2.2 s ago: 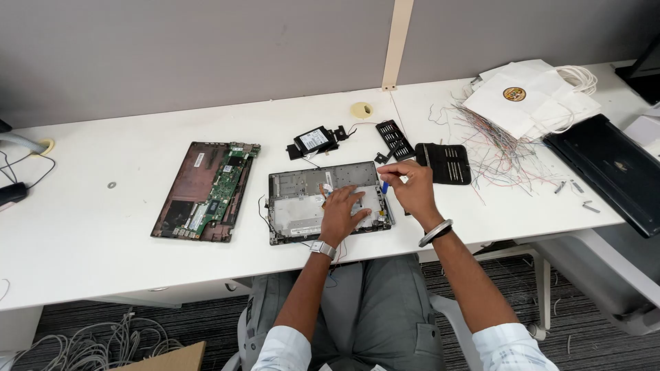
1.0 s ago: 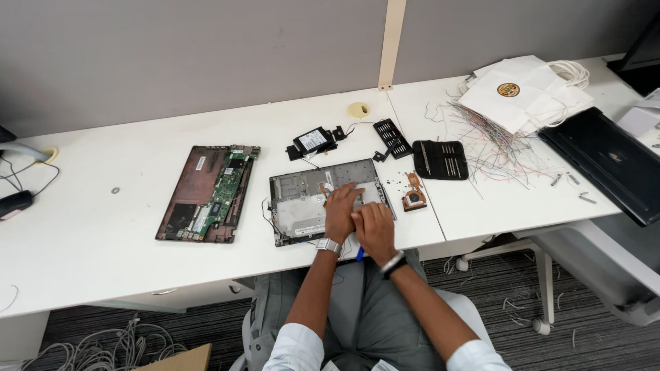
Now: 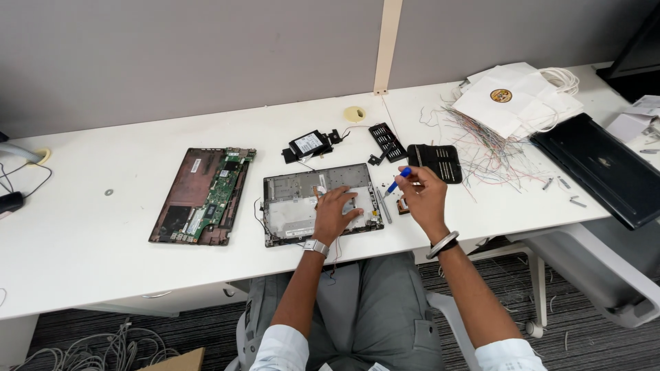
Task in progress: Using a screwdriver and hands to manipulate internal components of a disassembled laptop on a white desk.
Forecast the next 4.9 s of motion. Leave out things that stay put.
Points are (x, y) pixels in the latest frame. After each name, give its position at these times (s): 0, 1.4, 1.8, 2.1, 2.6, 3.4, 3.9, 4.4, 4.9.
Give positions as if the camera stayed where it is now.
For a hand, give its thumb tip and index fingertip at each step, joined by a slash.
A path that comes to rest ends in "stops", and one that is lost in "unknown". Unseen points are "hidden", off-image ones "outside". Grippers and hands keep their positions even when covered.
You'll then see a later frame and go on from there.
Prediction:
blue-handled screwdriver: (395, 184) (382, 185) (382, 185) (382, 186) (381, 185) (377, 188) (379, 186) (348, 240) (346, 233)
left hand: (362, 213)/(355, 195) (363, 213)/(354, 195) (363, 213)/(354, 195) (363, 213)/(355, 195) (363, 213)/(355, 195) (363, 212)/(354, 195) (363, 213)/(354, 195) (355, 213)/(353, 197) (347, 220)/(345, 207)
right hand: (398, 177)/(400, 168) (381, 179)/(382, 172) (380, 179)/(383, 172) (380, 180)/(383, 173) (377, 178)/(379, 165) (374, 178)/(377, 166) (388, 179)/(376, 170) (357, 214)/(351, 202) (350, 223)/(346, 206)

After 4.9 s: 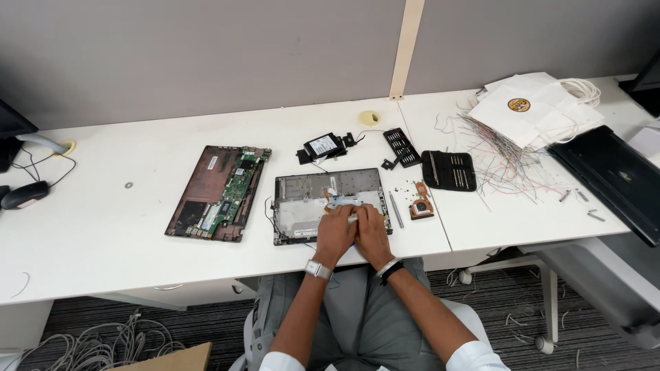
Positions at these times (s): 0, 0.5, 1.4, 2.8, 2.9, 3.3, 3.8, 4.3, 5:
blue-handled screwdriver: (353, 235) (351, 228) (384, 183) (384, 187) (384, 187) (382, 189) (386, 189) stops
left hand: (355, 223)/(353, 209) (356, 229)/(350, 227) (393, 178)/(388, 172) (390, 187)/(386, 182) (389, 185)/(382, 182) (386, 190)/(387, 182) (391, 191)/(389, 182) (396, 191)/(382, 186) (396, 190)/(392, 181)
right hand: (358, 225)/(354, 209) (359, 215)/(353, 211) (383, 195)/(382, 186) (385, 180)/(389, 179) (385, 179)/(385, 179) (386, 182)/(378, 178) (390, 179)/(386, 175) (388, 177)/(388, 173) (392, 178)/(391, 173)

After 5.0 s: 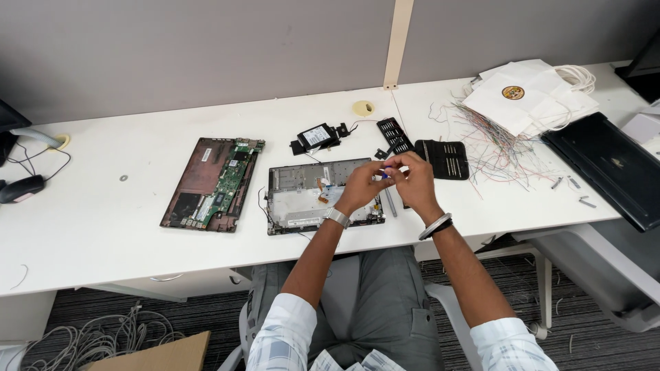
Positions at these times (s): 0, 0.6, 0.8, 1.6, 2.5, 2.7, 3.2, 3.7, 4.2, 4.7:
blue-handled screwdriver: (384, 176) (383, 177) (385, 173) (387, 176) (386, 174) (385, 176) (387, 178) (401, 186) (413, 195) (410, 196)
thin silver metal plate: (311, 201) (311, 201) (311, 201) (311, 201) (311, 201) (311, 201) (311, 201) (312, 202) (315, 202) (324, 158)
left hand: (392, 181)/(388, 172) (390, 182)/(388, 171) (388, 180)/(385, 173) (395, 182)/(385, 173) (389, 180)/(384, 174) (392, 187)/(384, 172) (360, 206)/(360, 191) (354, 208)/(348, 183) (352, 205)/(344, 185) (331, 175)/(314, 150)
right hand: (387, 169)/(387, 164) (385, 171)/(380, 163) (384, 170)/(377, 157) (387, 169)/(385, 162) (379, 173)/(385, 159) (384, 171)/(387, 165) (389, 168)/(392, 162) (415, 174)/(415, 174) (433, 189)/(432, 191) (431, 190)/(429, 193)

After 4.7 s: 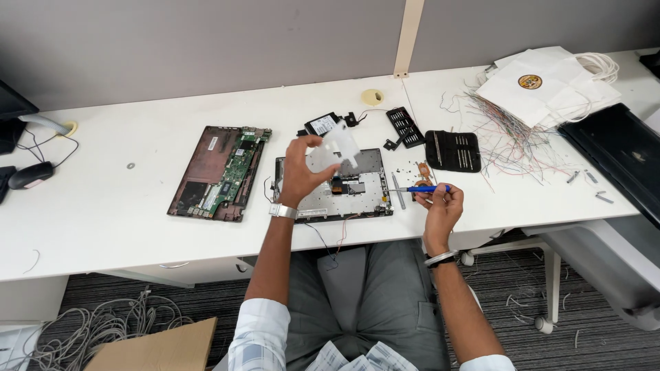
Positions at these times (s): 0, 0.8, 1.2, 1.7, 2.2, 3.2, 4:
thin silver metal plate: (332, 150) (270, 177) (251, 157) (228, 170) (231, 165) stops
left hand: (338, 168)/(322, 142) (229, 166)/(254, 154) (247, 122)/(248, 126) (254, 158)/(228, 147) (303, 154)/(287, 136) (310, 167)/(308, 170) (314, 209)/(303, 192)
right hand: (442, 184)/(439, 186) (440, 186)/(436, 187) (441, 189)/(433, 191) (441, 191)/(433, 192) (444, 188)/(437, 190) (446, 186)/(439, 190) (436, 183)/(421, 192)

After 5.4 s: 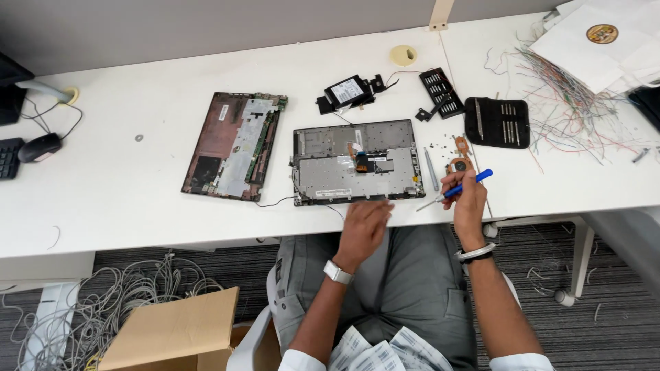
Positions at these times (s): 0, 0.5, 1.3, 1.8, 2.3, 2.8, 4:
blue-handled screwdriver: (455, 191) (420, 200) (339, 178) (326, 176) (317, 178) (305, 175) (300, 171)
left hand: (387, 217)/(392, 208) (307, 193)/(309, 189) (301, 210)/(297, 206) (299, 206)/(296, 188) (299, 206)/(297, 190) (299, 201)/(289, 183) (312, 179)/(310, 174)
right hand: (474, 171)/(445, 183) (435, 186)/(413, 195) (337, 176)/(337, 171) (318, 177)/(321, 174) (307, 179)/(313, 174) (294, 180)/(303, 176) (294, 174)/(300, 165)

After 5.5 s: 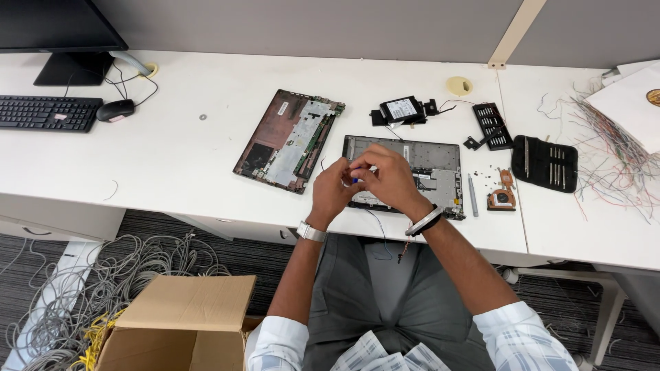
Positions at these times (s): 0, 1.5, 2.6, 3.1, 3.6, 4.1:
blue-handled screwdriver: (354, 178) (355, 182) (358, 180) (375, 169) (505, 171) (532, 174)
left hand: (367, 185)/(350, 175) (342, 201)/(343, 196) (341, 205)/(338, 196) (346, 192)/(344, 188) (467, 193)/(467, 176) (480, 186)/(480, 180)
right hand: (355, 171)/(354, 166) (359, 172)/(347, 159) (360, 171)/(354, 160) (380, 161)/(376, 148) (515, 163)/(518, 151) (547, 166)/(551, 153)

